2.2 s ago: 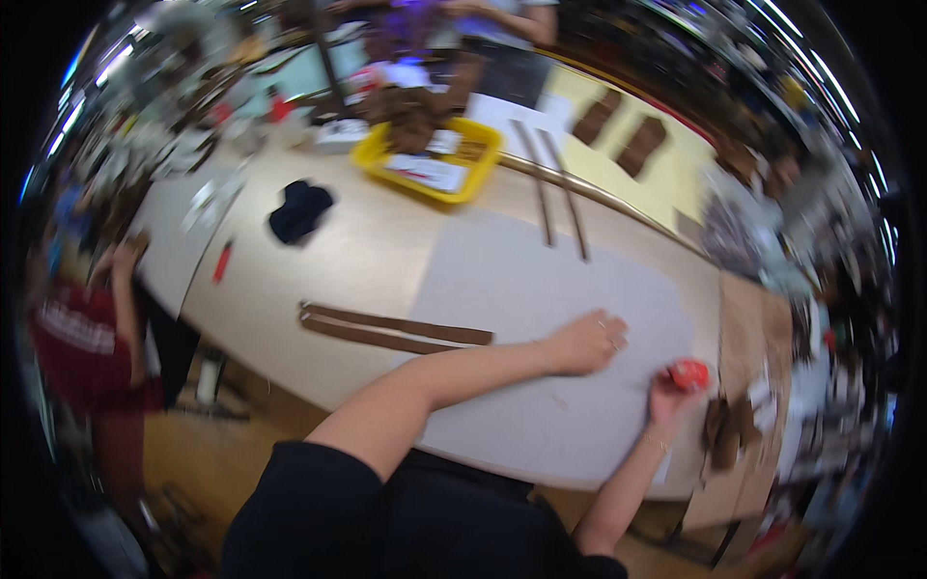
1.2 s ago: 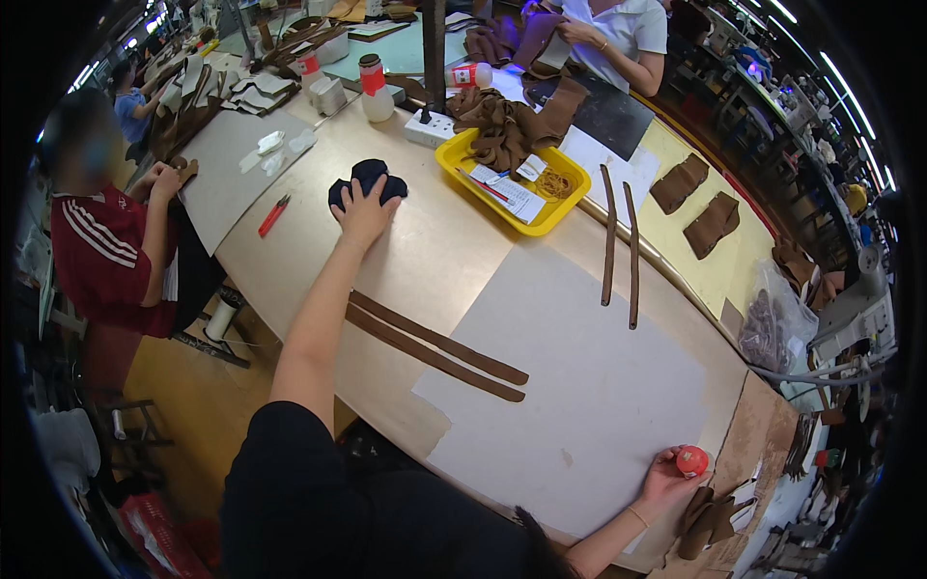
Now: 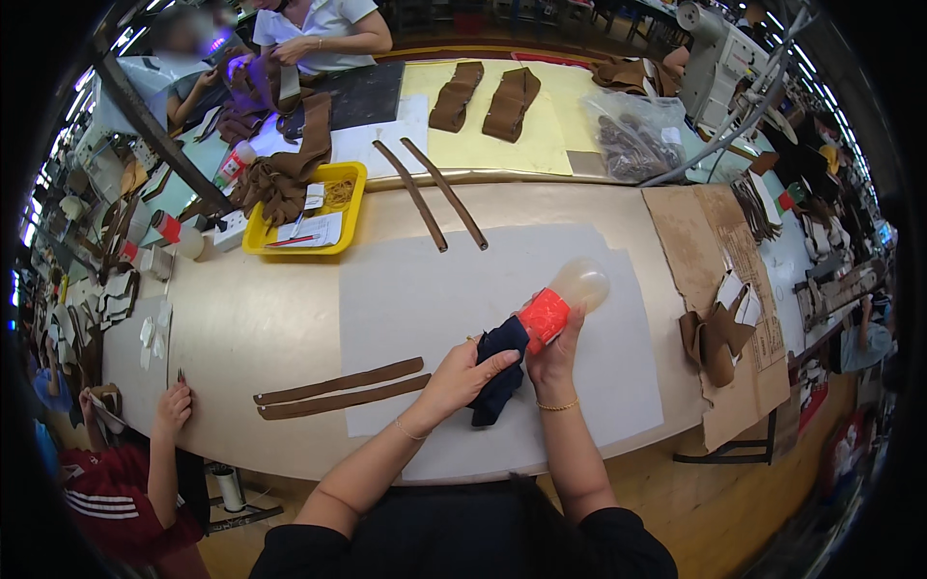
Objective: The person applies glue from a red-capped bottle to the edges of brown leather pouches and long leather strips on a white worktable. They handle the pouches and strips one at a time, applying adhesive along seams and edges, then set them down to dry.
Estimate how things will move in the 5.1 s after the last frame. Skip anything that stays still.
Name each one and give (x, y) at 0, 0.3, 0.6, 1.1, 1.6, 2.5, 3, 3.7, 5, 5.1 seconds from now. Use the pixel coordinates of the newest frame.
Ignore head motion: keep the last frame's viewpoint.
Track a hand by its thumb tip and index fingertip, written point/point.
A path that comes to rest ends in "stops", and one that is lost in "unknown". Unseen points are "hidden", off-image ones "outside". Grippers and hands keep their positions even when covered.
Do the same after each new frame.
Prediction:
red-capped glue bottle: (558, 305) (546, 303) (537, 310) (524, 312) (520, 313) (533, 315) (546, 312) (563, 305) (588, 291) (599, 290)
navy blue cloth: (498, 369) (494, 363) (493, 357) (482, 357) (485, 361) (474, 375) (493, 364) (427, 335) (233, 295) (233, 295)
left hand: (515, 352)/(512, 359) (506, 339)/(503, 351) (493, 332)/(499, 331) (468, 321)/(484, 309) (470, 324)/(491, 316) (466, 340)/(475, 335) (495, 332)/(501, 321) (408, 308)/(417, 294) (255, 324)/(227, 309) (253, 331)/(241, 330)
right hand: (586, 303)/(541, 294) (579, 297)/(530, 291) (572, 306)/(521, 296) (560, 304)/(507, 295) (560, 304)/(501, 303) (576, 303)/(517, 300) (582, 304)/(532, 289) (601, 315)/(552, 282) (624, 290)/(573, 274) (634, 291)/(583, 274)

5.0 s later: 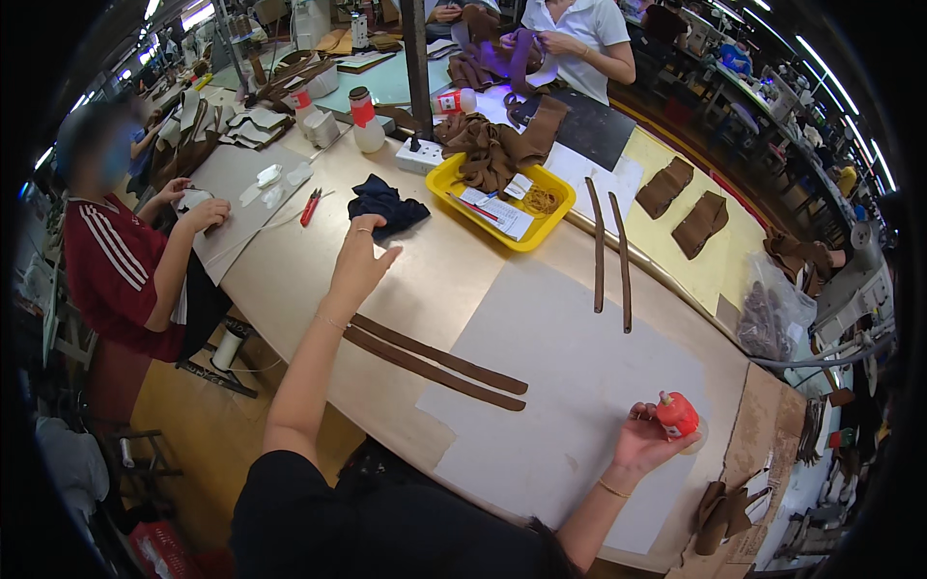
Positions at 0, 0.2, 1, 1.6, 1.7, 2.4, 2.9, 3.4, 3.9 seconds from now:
red-capped glue bottle: (678, 418) (686, 423) outside (771, 527) (770, 519) (778, 553) hidden (788, 500) (753, 508)
brown leather pouch with white lining: (724, 515) (724, 515) (724, 515) (724, 515) (724, 515) (731, 526) (781, 506) (726, 445) (674, 473)
left hand: (399, 250)/(382, 218) (398, 256)/(387, 246) (438, 276)/(432, 285) (446, 305)/(443, 303) (447, 305)/(445, 303) (482, 305)/(480, 304) (784, 436)/(800, 397) (749, 469)/(770, 411) (719, 508)/(749, 415)
right hand: (703, 435)/(676, 398) (709, 441)/(684, 403) outside (787, 529)/(784, 503) (784, 528)/(779, 504) (790, 559)/(790, 531) unknown

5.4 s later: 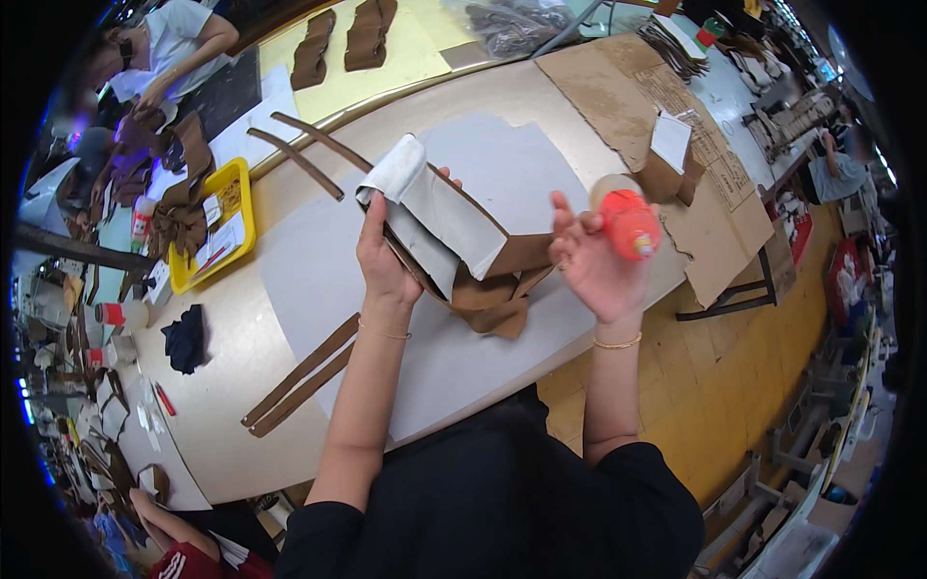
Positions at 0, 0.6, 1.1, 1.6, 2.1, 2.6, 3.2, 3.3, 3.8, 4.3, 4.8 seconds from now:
red-capped glue bottle: (626, 220) (654, 212) (634, 217) stops
brown leather pouch with white lining: (452, 239) (449, 247) (445, 240) (474, 233) (491, 118) (553, 143) (507, 312) (524, 356) (448, 316) (367, 238) (430, 147)
left hand: (370, 191)/(417, 159) (360, 186)/(404, 168) (389, 200)/(391, 163) (461, 225)/(401, 156) (361, 157)/(350, 46) (483, 269)/(424, 60) (474, 400)/(502, 340) (547, 422)/(559, 370) (363, 384)/(325, 360) (219, 368)/(221, 264) (249, 223)/(251, 178)
right hand: (656, 206)/(604, 221) (669, 219)/(630, 208) (414, 275)/(439, 206) (497, 213)/(485, 197) (634, 104)/(642, 80) (629, 161)/(631, 124) (615, 281)/(603, 198) (608, 327)/(572, 259) (617, 343)/(583, 318) (632, 199)/(576, 162) (625, 95)/(648, 82)

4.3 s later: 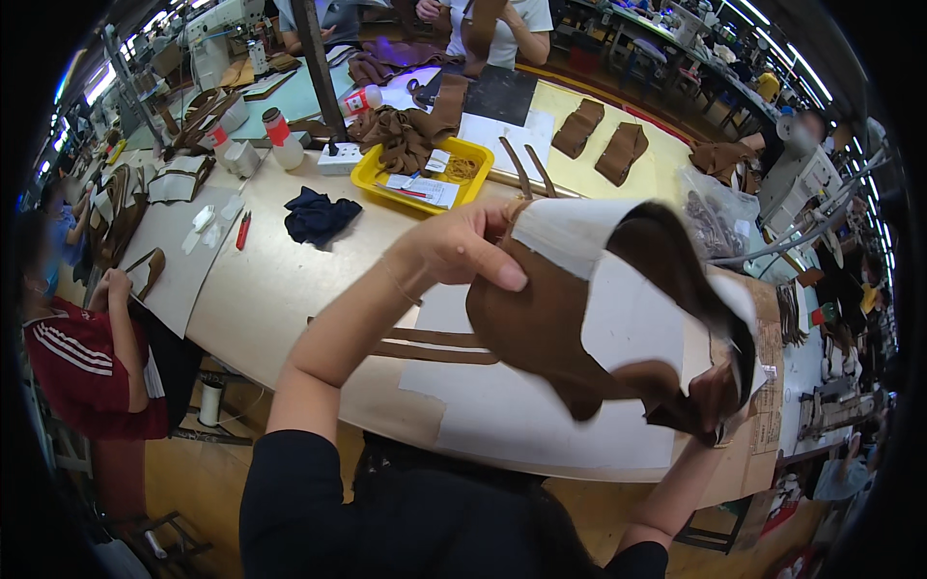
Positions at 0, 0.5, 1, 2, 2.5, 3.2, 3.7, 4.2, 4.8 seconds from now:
brown leather pouch with white lining: (601, 304) (660, 286) (677, 327) (612, 381) (612, 396) (610, 396) (605, 394) (612, 395) (617, 395)
left hand: (499, 287)/(562, 237) (544, 221)/(573, 201) (518, 290)/(553, 245) (545, 443)/(569, 409) (543, 466)/(569, 442) (537, 464)/(567, 443) (615, 371)/(611, 369) (620, 384)/(614, 372) (616, 398)/(611, 386)
right hand: (735, 387)/(721, 351) (759, 333)/(773, 333) (779, 361)/(787, 359) (657, 379)/(649, 379) (642, 380)/(642, 390) (627, 391)/(630, 394) (602, 419)/(602, 416) (663, 414)/(618, 407) (636, 394)/(625, 390)

